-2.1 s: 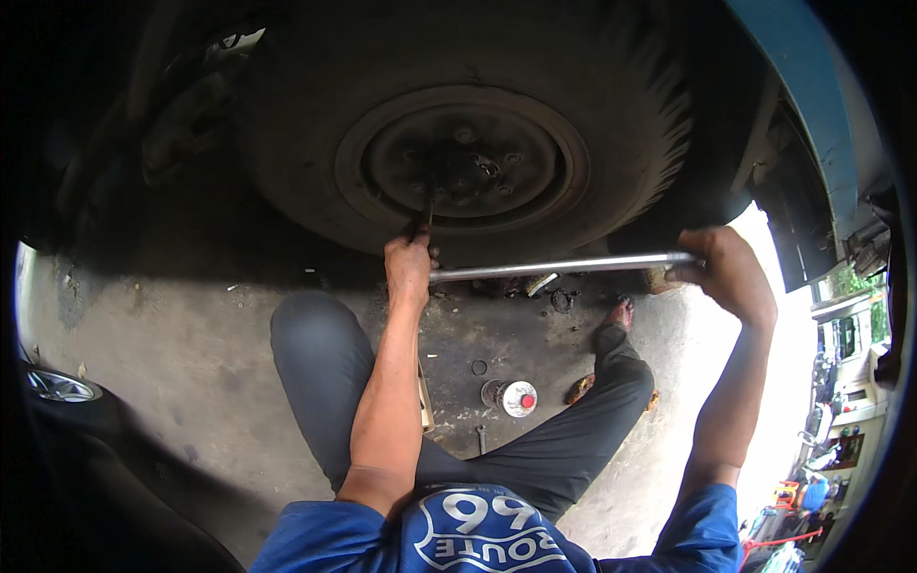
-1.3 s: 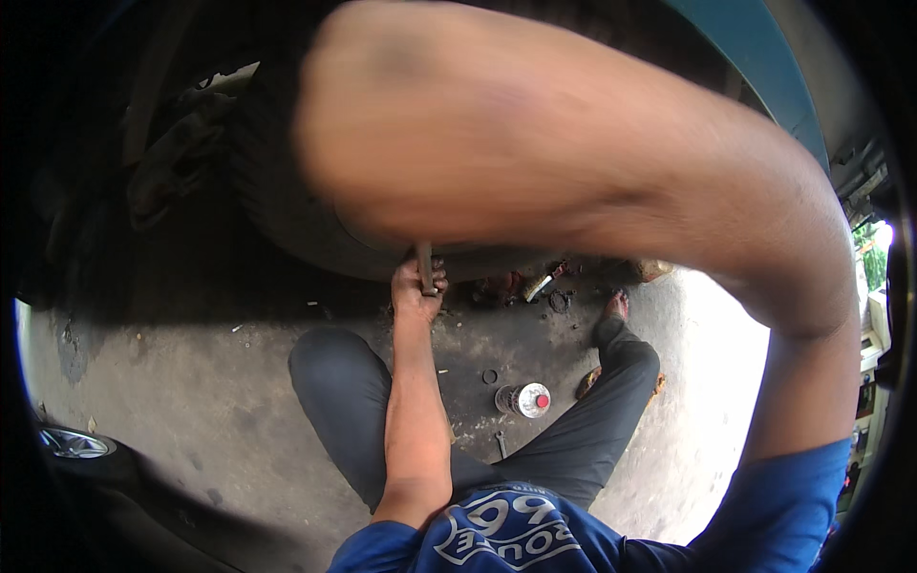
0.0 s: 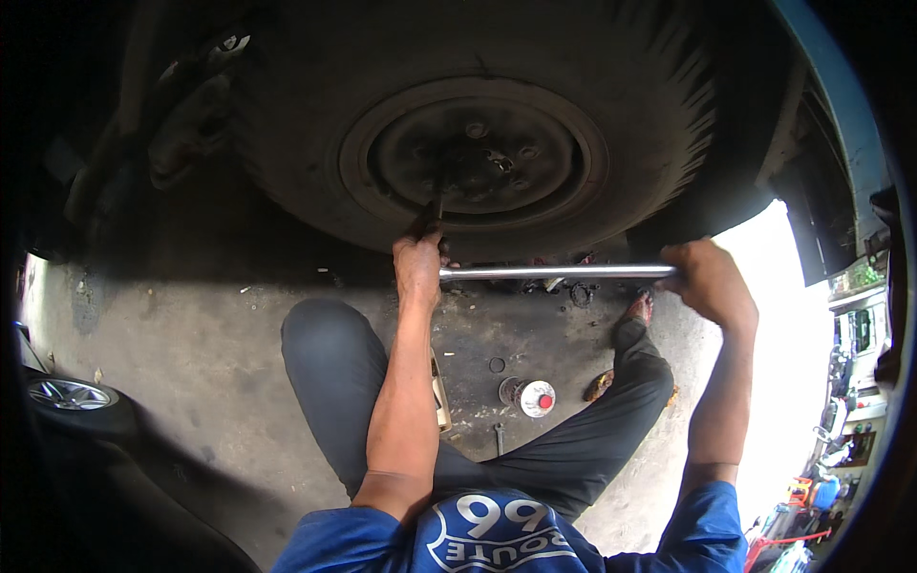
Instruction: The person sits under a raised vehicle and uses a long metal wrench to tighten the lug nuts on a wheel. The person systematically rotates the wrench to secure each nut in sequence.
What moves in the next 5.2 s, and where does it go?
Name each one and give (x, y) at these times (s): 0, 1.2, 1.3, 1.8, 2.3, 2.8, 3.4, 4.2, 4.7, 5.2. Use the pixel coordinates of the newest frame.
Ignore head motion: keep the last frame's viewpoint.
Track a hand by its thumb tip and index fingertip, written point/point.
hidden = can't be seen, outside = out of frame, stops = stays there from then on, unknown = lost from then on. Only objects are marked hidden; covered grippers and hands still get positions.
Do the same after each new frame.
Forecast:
long metal socket wrench: (552, 271) (531, 299) (539, 296) (534, 207) (566, 250) (464, 299) (568, 260) (455, 300) (549, 283) (517, 214)
left hand: (440, 226)/(444, 222) (443, 233)/(441, 225) (444, 233)/(444, 229) (439, 220)/(443, 224) (443, 218)/(444, 224) (438, 232)/(426, 206) (441, 224)/(443, 221) (435, 227)/(422, 209) (441, 224)/(431, 204) (435, 218)/(439, 220)
right hand: (666, 289)/(665, 273) (595, 327)/(601, 312) (624, 320)/(631, 306) (671, 120)/(659, 115) (707, 235)/(710, 232) (488, 317)/(488, 311) (714, 259)/(705, 242) (479, 317)/(477, 305) (656, 295)/(647, 279) (617, 181)/(548, 112)

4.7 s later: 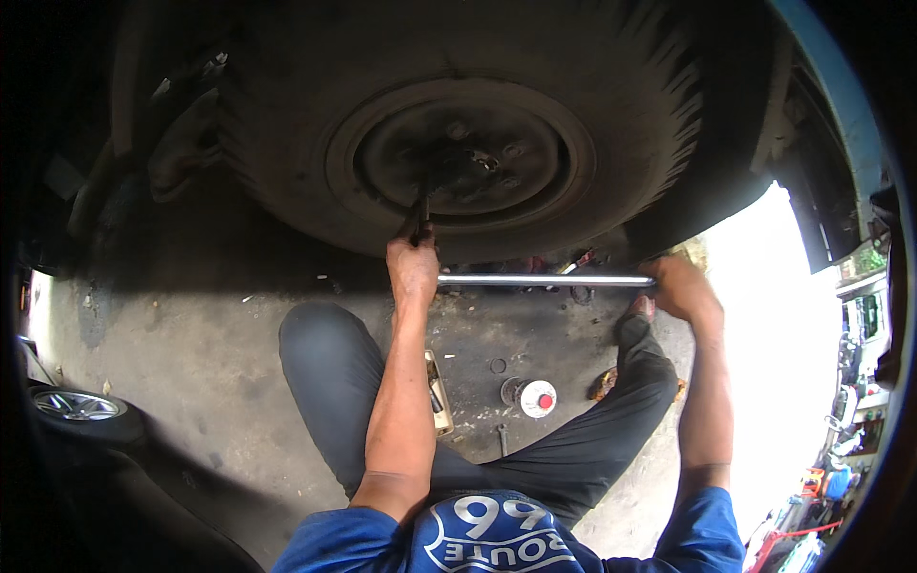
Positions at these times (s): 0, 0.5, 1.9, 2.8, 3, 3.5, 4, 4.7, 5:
long metal socket wrench: (542, 281) (496, 212) (544, 285) (475, 164) (517, 181) (553, 262) (500, 290) (611, 242) (601, 213)
left hand: (430, 226)/(420, 207) (425, 221)/(429, 223) (428, 231)/(425, 228) (422, 214)/(425, 221) (422, 211)/(425, 220) (421, 212)/(413, 202) (419, 224)/(408, 204) (490, 226)/(492, 234) (493, 222)/(496, 229)
right hand: (653, 289)/(644, 273) (558, 168)/(474, 105) (645, 303)/(645, 288) (568, 48)/(531, 50) (607, 61)/(567, 60) (664, 255)/(663, 236) (570, 302)/(569, 297) (761, 205)/(748, 188) (746, 114)/(730, 106)

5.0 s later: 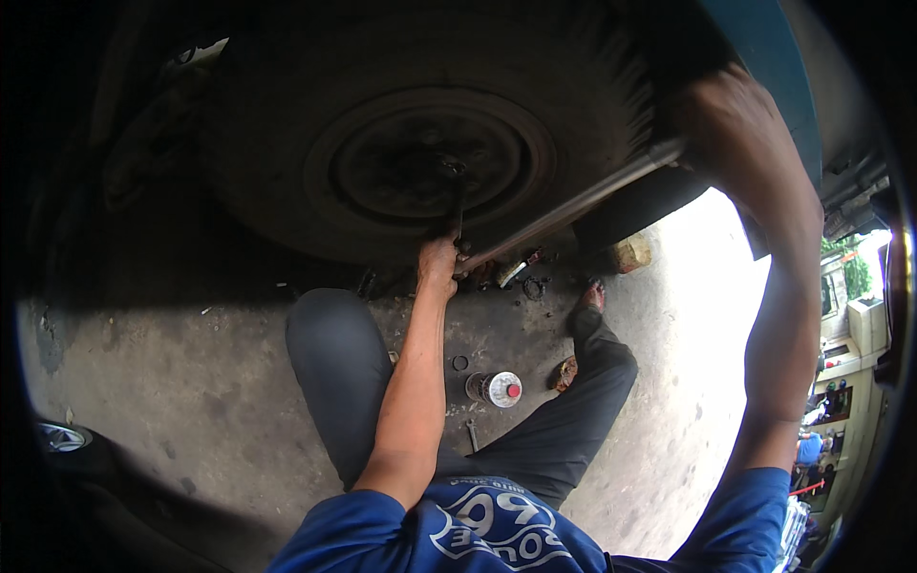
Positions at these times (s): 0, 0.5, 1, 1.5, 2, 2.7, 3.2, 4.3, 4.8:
long metal socket wrench: (565, 211) (482, 256) (566, 188) (597, 248) (534, 278) (585, 260) (573, 239) (556, 276) (580, 278)
left hand: (456, 223)/(458, 230) (438, 228)/(446, 233) (452, 216)/(459, 227) (458, 216)/(459, 226) (457, 228)/(441, 210) (456, 226)/(457, 236) (464, 226)/(463, 233) (453, 226)/(441, 207) (454, 223)/(440, 216)
right hand: (697, 128)/(684, 122) (496, 54)/(544, 67) (603, 60)/(642, 87) (667, 250)/(664, 234) (547, 303)/(550, 301) (699, 250)/(694, 245) (704, 202)/(701, 205) (577, 295)/(571, 284) (602, 291)/(592, 278)

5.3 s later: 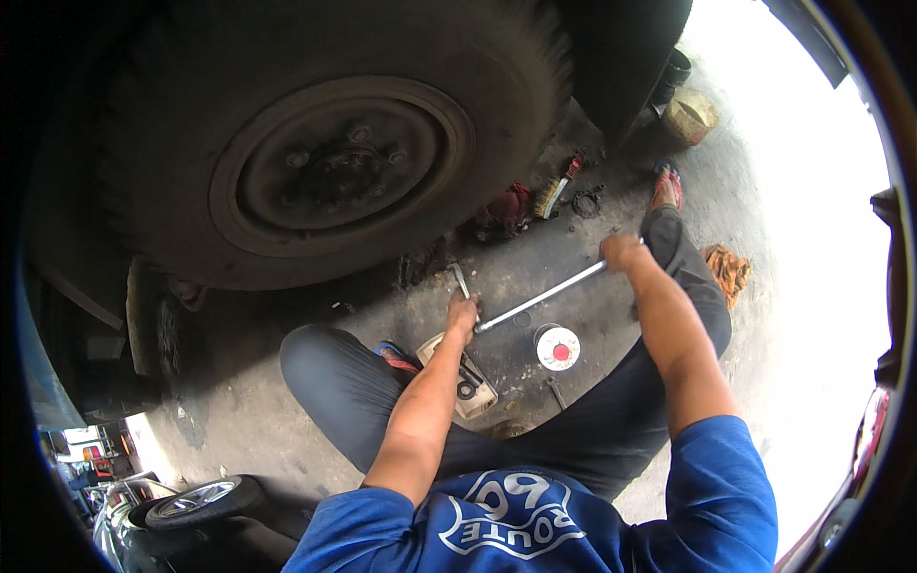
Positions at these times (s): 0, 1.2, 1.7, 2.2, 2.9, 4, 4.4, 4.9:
long metal socket wrench: (547, 294) (531, 300) (555, 293) (447, 272) (316, 357) (297, 227) (276, 290) (290, 292)
left hand: (473, 293)/(470, 289) (166, 249)/(142, 248) (157, 251)/(142, 251) (173, 239)/(161, 230) (301, 312)/(290, 281) (128, 152)/(146, 101) (124, 289)/(113, 271) (177, 327)/(173, 310)
right hand: (613, 268)/(607, 259) outside (485, 334)/(493, 319) (458, 245)/(480, 238) (545, 157)/(545, 155) (409, 213)/(398, 208) (404, 214)/(395, 213) (392, 212)/(390, 203)

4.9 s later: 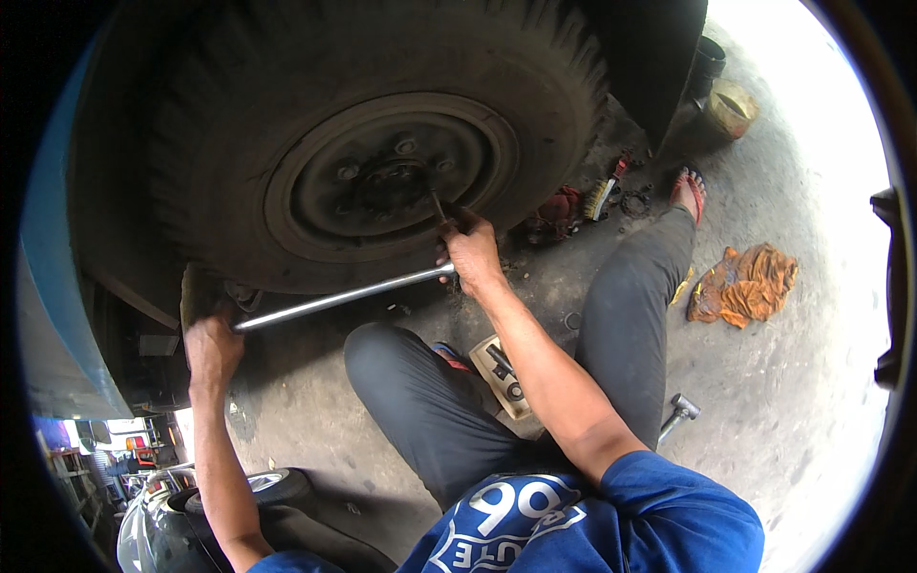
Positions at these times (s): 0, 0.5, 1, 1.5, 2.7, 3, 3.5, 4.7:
long metal socket wrench: (344, 297) (350, 301) (378, 303) (456, 298) (392, 189) (288, 297) (405, 304) (310, 221)
left hand: (234, 327)/(230, 312) (276, 337)/(265, 332) (330, 341)/(328, 330) (458, 330)/(455, 325) (332, 8)/outside (178, 262)/(165, 275) (371, 333)/(356, 331) (144, 183)/(127, 161)
right hand: (442, 219)/(439, 210) (443, 218)/(441, 207) (447, 223)/(447, 208) (458, 234)/(459, 199) (456, 218)/(451, 218) (444, 212)/(436, 209) (443, 237)/(441, 237) (452, 207)/(441, 217)

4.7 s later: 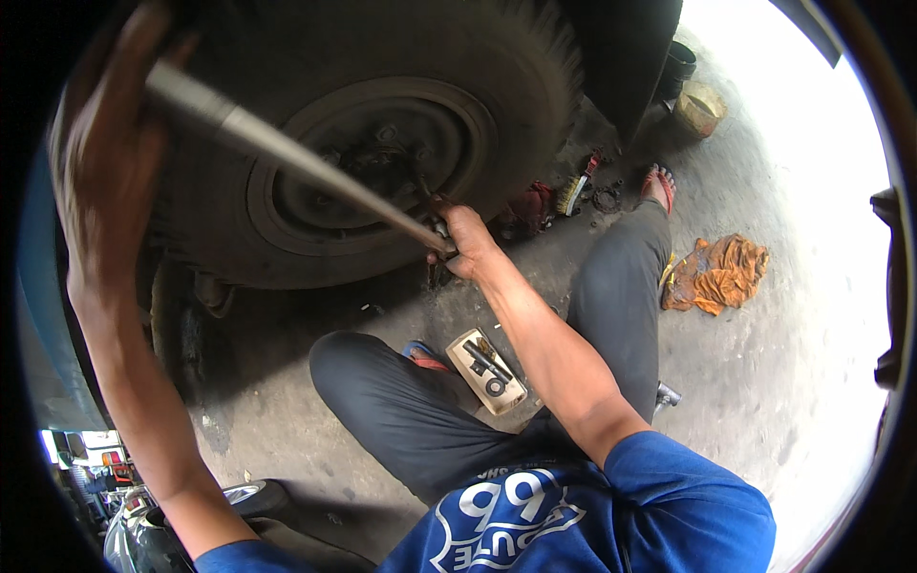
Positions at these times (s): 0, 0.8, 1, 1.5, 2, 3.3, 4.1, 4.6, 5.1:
long metal socket wrench: (315, 169) (296, 206) (298, 266) (434, 294) (317, 325) (267, 258) (352, 197) (367, 187) (300, 142)
left hand: (140, 134)/(130, 103) (128, 165)/(120, 133) (147, 265)/(127, 265) (403, 339)/(397, 336) (238, 352)/(226, 353) (173, 197)/(150, 206) (197, 218)/(176, 225) (199, 101)/(170, 78) (364, 178)/(362, 185)
right hand: (433, 195)/(421, 206) (429, 195)/(421, 203) (420, 194)/(409, 197) (431, 223)/(427, 208) (382, 239)/(380, 246) (365, 232)/(360, 241) (389, 223)/(393, 225) (403, 225)/(398, 216) (195, 105)/(234, 103)

